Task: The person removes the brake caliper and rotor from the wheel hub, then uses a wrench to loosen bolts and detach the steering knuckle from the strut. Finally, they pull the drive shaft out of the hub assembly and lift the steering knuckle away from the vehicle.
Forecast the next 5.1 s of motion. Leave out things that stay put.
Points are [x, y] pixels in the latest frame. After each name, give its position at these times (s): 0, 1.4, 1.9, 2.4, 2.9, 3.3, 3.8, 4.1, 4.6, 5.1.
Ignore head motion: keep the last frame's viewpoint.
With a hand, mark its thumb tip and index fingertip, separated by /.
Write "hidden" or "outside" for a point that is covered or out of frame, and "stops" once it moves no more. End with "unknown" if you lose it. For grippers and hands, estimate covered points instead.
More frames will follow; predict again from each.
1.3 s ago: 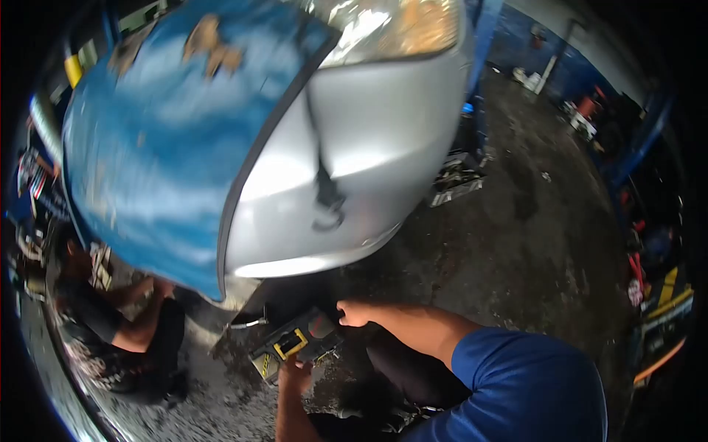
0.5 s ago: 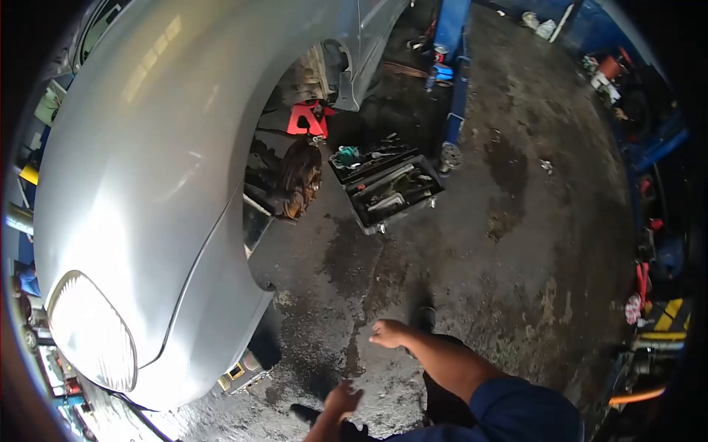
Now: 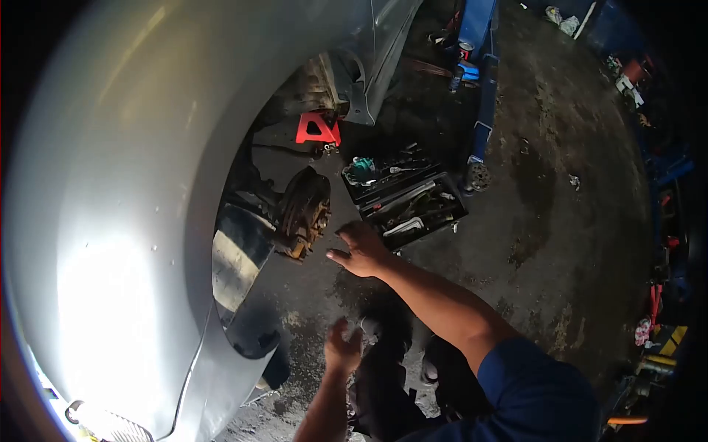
left hand: [359, 329]/[344, 318] [307, 239]/[268, 247] [306, 234]/[269, 243] [300, 229]/[266, 242] [290, 226]/[259, 235] [294, 233]/[260, 233] [292, 232]/[264, 232] [293, 231]/[257, 237] [293, 229]/[266, 229] [292, 231]/[260, 237]
right hand: [331, 254]/[339, 230] [279, 201]/[280, 184] [280, 201]/[288, 186] stops

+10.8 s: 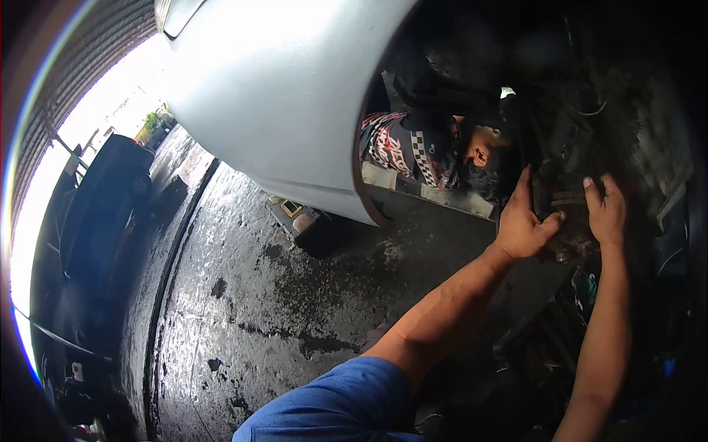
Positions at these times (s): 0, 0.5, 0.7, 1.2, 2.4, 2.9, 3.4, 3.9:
left hand: [555, 215]/[523, 163] [554, 214]/[520, 162] [557, 215]/[522, 161] [556, 213]/[521, 163] [558, 210]/[531, 164] [561, 211]/[527, 162] [518, 134]/[542, 142] [537, 120]/[559, 142]

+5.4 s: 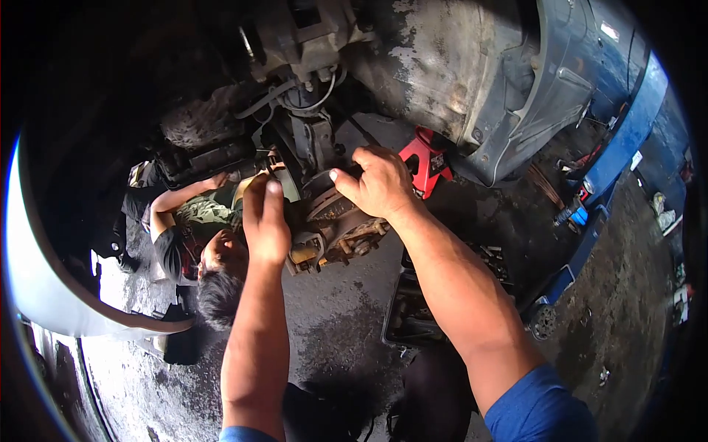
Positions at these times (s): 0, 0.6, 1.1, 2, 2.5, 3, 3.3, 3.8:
rusty brake rotor and hub assembly: [342, 221] [348, 227] [355, 228] [356, 214] stops
left hand: [273, 180]/[271, 172] [308, 198]/[281, 187] [320, 204]/[282, 182] [330, 206]/[276, 185] [327, 201]/[269, 184] [325, 209]/[267, 191] [332, 204]/[273, 185] [328, 207]/[266, 189]
right hand: [335, 172]/[357, 161] [334, 170]/[359, 163] [328, 172]/[345, 160] [332, 140]/[339, 145] [330, 145]/[326, 141] [339, 161]/[344, 157] [324, 152]/[336, 141] [333, 158]/[335, 152]

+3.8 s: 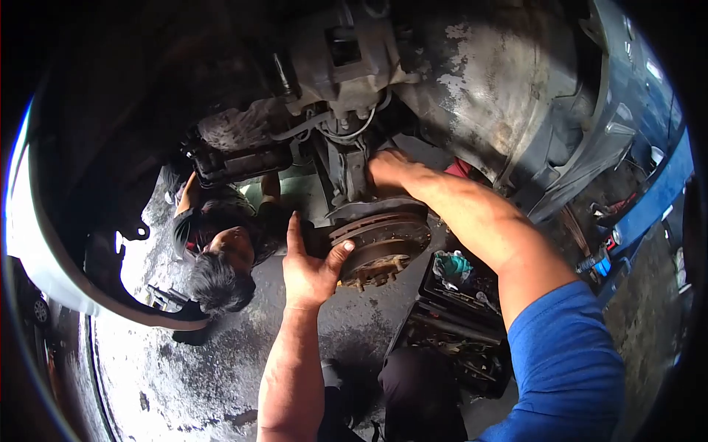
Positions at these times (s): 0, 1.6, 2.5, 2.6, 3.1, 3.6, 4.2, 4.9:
left hand: [352, 243]/[295, 212] [351, 243]/[301, 219] [353, 246]/[304, 223] [353, 246]/[306, 222] [355, 248]/[309, 223] [355, 244]/[307, 219] [352, 244]/[307, 220] [352, 250]/[308, 227]
right hand: [366, 186]/[369, 178] [352, 195]/[351, 194] [353, 184]/[351, 186] [361, 184]/[359, 188] [359, 192]/[362, 181] [351, 202]/[347, 203] [344, 204]/[348, 203] [369, 191]/[370, 181]

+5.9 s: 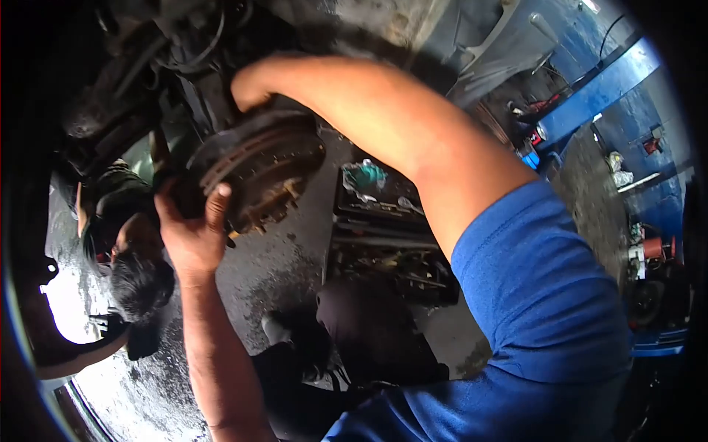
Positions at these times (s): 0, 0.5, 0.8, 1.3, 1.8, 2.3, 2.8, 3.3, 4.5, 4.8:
rusty brake rotor and hub assembly: [262, 173] [262, 178] [264, 177] [262, 180] [256, 179] [252, 181] [252, 182] [263, 177] [238, 192] [239, 189]
long screwdriver: hidden [379, 207] [379, 207] [379, 207] [379, 207] [379, 207] [379, 207] [363, 204] [124, 196] [124, 196]
left hand: [225, 184]/[182, 173] [218, 178]/[181, 167] [217, 178]/[181, 169] [212, 188]/[179, 175] [198, 187]/[169, 173] [192, 190]/[165, 177] [191, 191]/[163, 179] [208, 185]/[176, 170] [220, 188]/[169, 179] [218, 191]/[169, 177]
right hand: [247, 113]/[246, 106] [241, 102]/[238, 99] [242, 97]/[240, 93] [344, 123]/[346, 122] [394, 204]/[387, 202] [392, 202]/[390, 202] [395, 205]/[394, 205] [375, 205]/[368, 204] [77, 161]/[77, 165] [115, 137]/[117, 141]

